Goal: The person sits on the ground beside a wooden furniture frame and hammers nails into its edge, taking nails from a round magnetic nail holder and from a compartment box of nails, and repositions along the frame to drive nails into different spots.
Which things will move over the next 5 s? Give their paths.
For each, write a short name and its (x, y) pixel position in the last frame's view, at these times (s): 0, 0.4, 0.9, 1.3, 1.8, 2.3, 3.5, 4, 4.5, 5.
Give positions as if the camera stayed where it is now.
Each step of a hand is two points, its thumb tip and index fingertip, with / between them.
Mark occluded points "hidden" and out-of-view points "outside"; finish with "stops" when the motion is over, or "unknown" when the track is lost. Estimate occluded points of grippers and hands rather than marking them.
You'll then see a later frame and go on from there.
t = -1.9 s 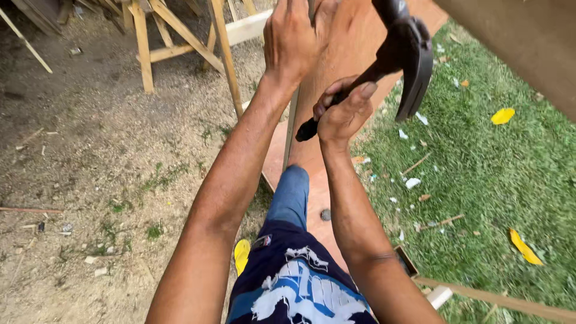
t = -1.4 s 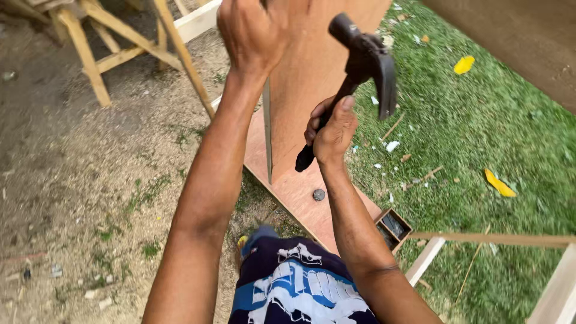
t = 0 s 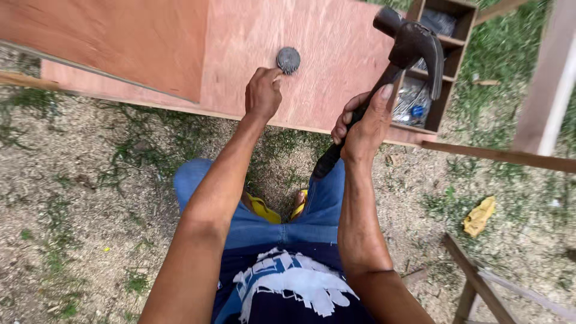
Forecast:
black claw hammer: (392, 74) (350, 96) (347, 91) (332, 89) (306, 84) (297, 81) (222, 95) (232, 95) (209, 94) (311, 112)
small steel nail: hidden hidden hidden hidden (274, 52) (280, 45) (152, 73) (153, 70) (152, 70) (149, 77)
left hand: (280, 74)/(283, 61) (300, 77)/(298, 58) (297, 67)/(301, 58) (298, 59)/(301, 57) (286, 47)/(277, 46) (291, 36)/(284, 36) (156, 65)/(154, 59) (153, 73)/(156, 57) (152, 70)/(152, 56) (273, 87)/(276, 78)
right hand: (391, 92)/(354, 110) (350, 109)/(325, 125) (345, 107)/(321, 123) (330, 103)/(311, 121) (307, 99)/(290, 118) (298, 98)/(282, 118) (230, 108)/(219, 130) (232, 110)/(215, 128) (214, 106)/(206, 128) (311, 123)/(286, 133)

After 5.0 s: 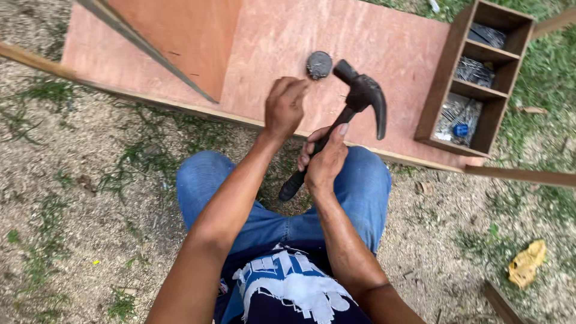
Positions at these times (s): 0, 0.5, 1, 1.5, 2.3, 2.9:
black claw hammer: (347, 115) (389, 126) (303, 86) (252, 76) (240, 74) (258, 80)
small steel nail: hidden hidden (140, 41) (146, 10) stops
left hand: (303, 90)/(308, 80) (347, 92)/(349, 86) (135, 49)/(130, 39) (147, 17)/(138, 4) (142, 21)/outside (134, 21)/outside
right hand: (346, 127)/(315, 139) (388, 139)/(355, 149) (306, 103)/(280, 126) (257, 92)/(239, 121) (245, 88)/(224, 116) (253, 92)/(224, 118)

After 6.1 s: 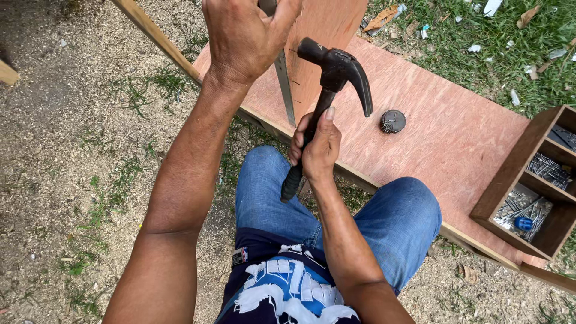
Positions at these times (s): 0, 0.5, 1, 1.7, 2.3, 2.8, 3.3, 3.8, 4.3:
black claw hammer: (326, 99) (327, 104) (331, 103) (347, 122) (309, 102) (353, 128) (350, 131) (330, 142) (341, 151)
right hand: (339, 117)/(307, 130) (336, 122)/(306, 132) (336, 120)/(303, 128) (348, 137)/(312, 137) (322, 118)/(294, 132) (351, 140)/(317, 135) (354, 145)/(321, 150) (336, 153)/(304, 156) (344, 164)/(313, 158)

